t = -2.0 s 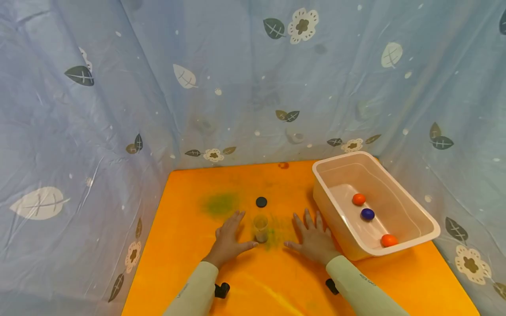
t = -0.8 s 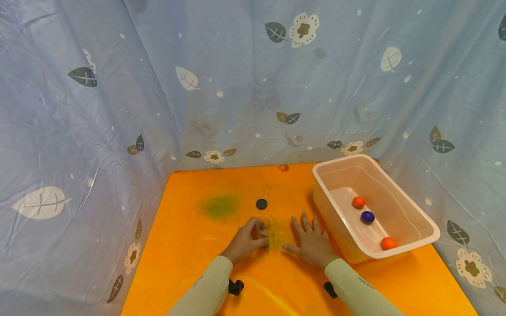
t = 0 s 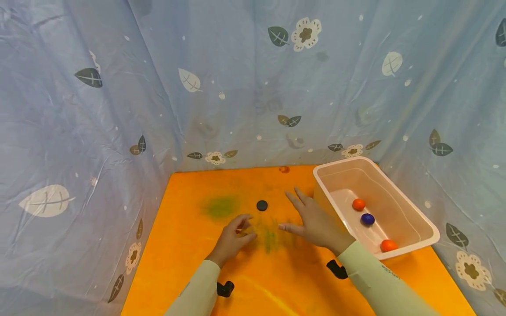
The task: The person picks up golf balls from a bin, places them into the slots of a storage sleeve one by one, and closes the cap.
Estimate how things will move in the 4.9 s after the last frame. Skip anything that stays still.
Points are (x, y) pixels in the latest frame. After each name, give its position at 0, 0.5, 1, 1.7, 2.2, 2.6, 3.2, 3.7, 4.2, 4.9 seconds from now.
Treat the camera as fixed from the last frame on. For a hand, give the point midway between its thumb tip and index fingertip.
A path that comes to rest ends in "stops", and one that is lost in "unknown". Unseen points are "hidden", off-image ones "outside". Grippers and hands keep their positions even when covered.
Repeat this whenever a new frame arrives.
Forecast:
orange golf ball: (359, 205) (359, 205) (359, 205) (359, 205) (351, 202) (345, 200) (337, 192) (334, 182) (322, 168) (276, 207)
left hand: (257, 226) (254, 228) (251, 229) (251, 235) (251, 236) (251, 237) (251, 237) (254, 237) (255, 237) (256, 233)
right hand: (284, 209) (335, 158) (345, 166) (351, 188) (348, 201) (345, 203) (337, 195) (335, 182) (324, 167) (278, 209)

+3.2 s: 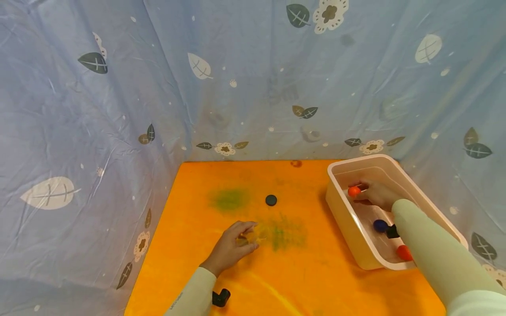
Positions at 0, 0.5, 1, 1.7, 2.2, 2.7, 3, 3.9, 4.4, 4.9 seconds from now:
orange golf ball: (354, 191) (352, 181) (341, 167) (288, 209) (273, 222) (270, 224) (250, 237) (247, 241) stops
right hand: (353, 194) (352, 180) (343, 166) (290, 209) (273, 224) (270, 225) (270, 226) (292, 203) (331, 169) (364, 164)

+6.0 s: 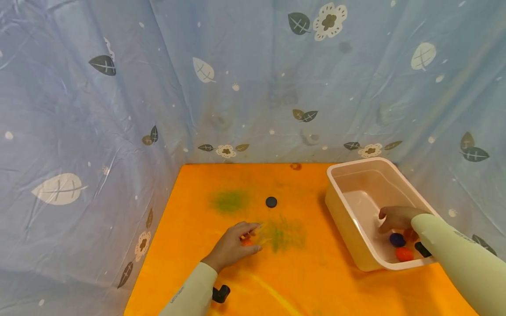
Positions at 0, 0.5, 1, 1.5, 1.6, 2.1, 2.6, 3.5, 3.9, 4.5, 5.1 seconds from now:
blue golf ball: (398, 240) (392, 239) (379, 223) (371, 214) (369, 213) (370, 183) (358, 171) (300, 202) (280, 221) (275, 226) (258, 240)
right hand: (382, 226) (392, 238) (378, 226) (370, 219) (368, 216) (371, 182) (362, 168) (301, 201) (280, 221) (275, 228) (279, 224)

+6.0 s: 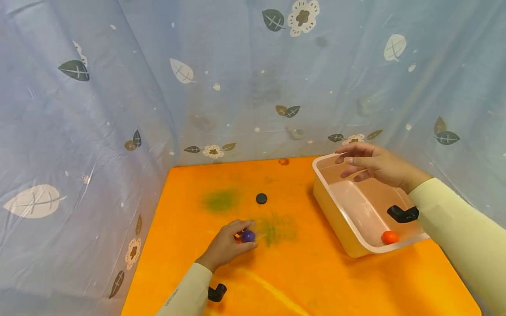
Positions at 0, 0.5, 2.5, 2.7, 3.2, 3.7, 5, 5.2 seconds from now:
orange golf ball: (390, 237) (390, 237) (392, 235) (390, 235) (369, 226) (354, 201) (304, 174) (289, 187)
right hand: (343, 158) (360, 198) (392, 241) (392, 240) (371, 230) (354, 203) (308, 174) (292, 189)

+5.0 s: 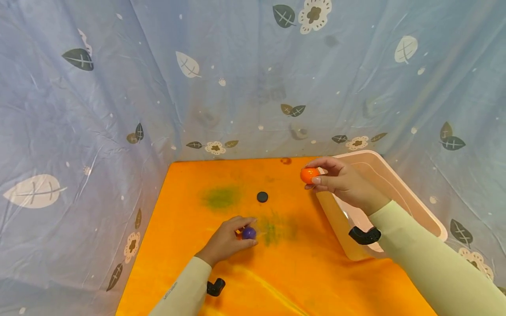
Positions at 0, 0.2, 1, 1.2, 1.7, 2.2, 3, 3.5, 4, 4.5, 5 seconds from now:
clear plastic storage sleeve: (251, 231) (253, 229) (254, 224) (255, 224) (254, 225) (250, 227) (230, 234) (224, 239) (224, 237) (226, 235) (235, 227)
orange golf ball: (240, 234) (241, 233) (243, 229) (244, 229) (243, 229) (237, 232) (218, 241) (212, 245) (212, 243) (213, 240) (222, 233)
blue golf ball: (249, 233) (250, 232) (253, 227) (253, 227) (251, 227) (247, 229) (227, 238) (220, 242) (221, 241) (222, 237) (232, 231)
orange golf ball: (309, 175) (293, 187) (270, 215) (269, 216) (262, 221) (255, 224) (235, 230) (229, 234) (229, 233) (231, 230) (240, 224)
left hand: (259, 231) (260, 230) (265, 227) (265, 227) (264, 228) (258, 229) (238, 235) (232, 238) (231, 237) (233, 234) (243, 228)
right hand: (312, 175) (295, 189) (268, 219) (268, 220) (269, 218) (267, 200) (265, 198) (259, 197) (259, 201) (262, 194) (263, 194)

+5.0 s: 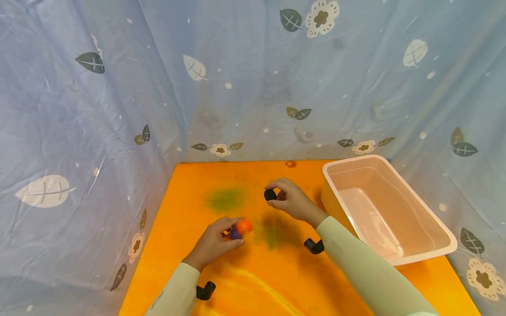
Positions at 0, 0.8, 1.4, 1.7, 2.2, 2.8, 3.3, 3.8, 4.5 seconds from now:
clear plastic storage sleeve: (239, 230) (249, 225) (249, 227) (249, 227) (251, 222) (260, 224) (266, 230) (265, 234) (266, 237)
round black cap: (270, 195) (261, 217) (261, 220) (260, 221) (259, 217) (258, 214) (267, 221) stops
orange golf ball: (226, 235) (238, 230) (237, 232) (238, 232) hidden hidden hidden hidden hidden
blue golf ball: (236, 233) (246, 228) (245, 230) (245, 230) (247, 225) hidden hidden hidden hidden
orange golf ball: (244, 226) (253, 222) (253, 225) (253, 225) (254, 222) (260, 223) (267, 229) (266, 233) (266, 235)
left hand: (246, 231) (258, 228) (258, 230) (258, 230) (258, 224) (267, 224) (274, 231) (273, 232) unknown
right hand: (267, 198) (260, 219) (259, 224) (258, 225) (256, 220) (274, 208) (281, 210) (277, 216) unknown

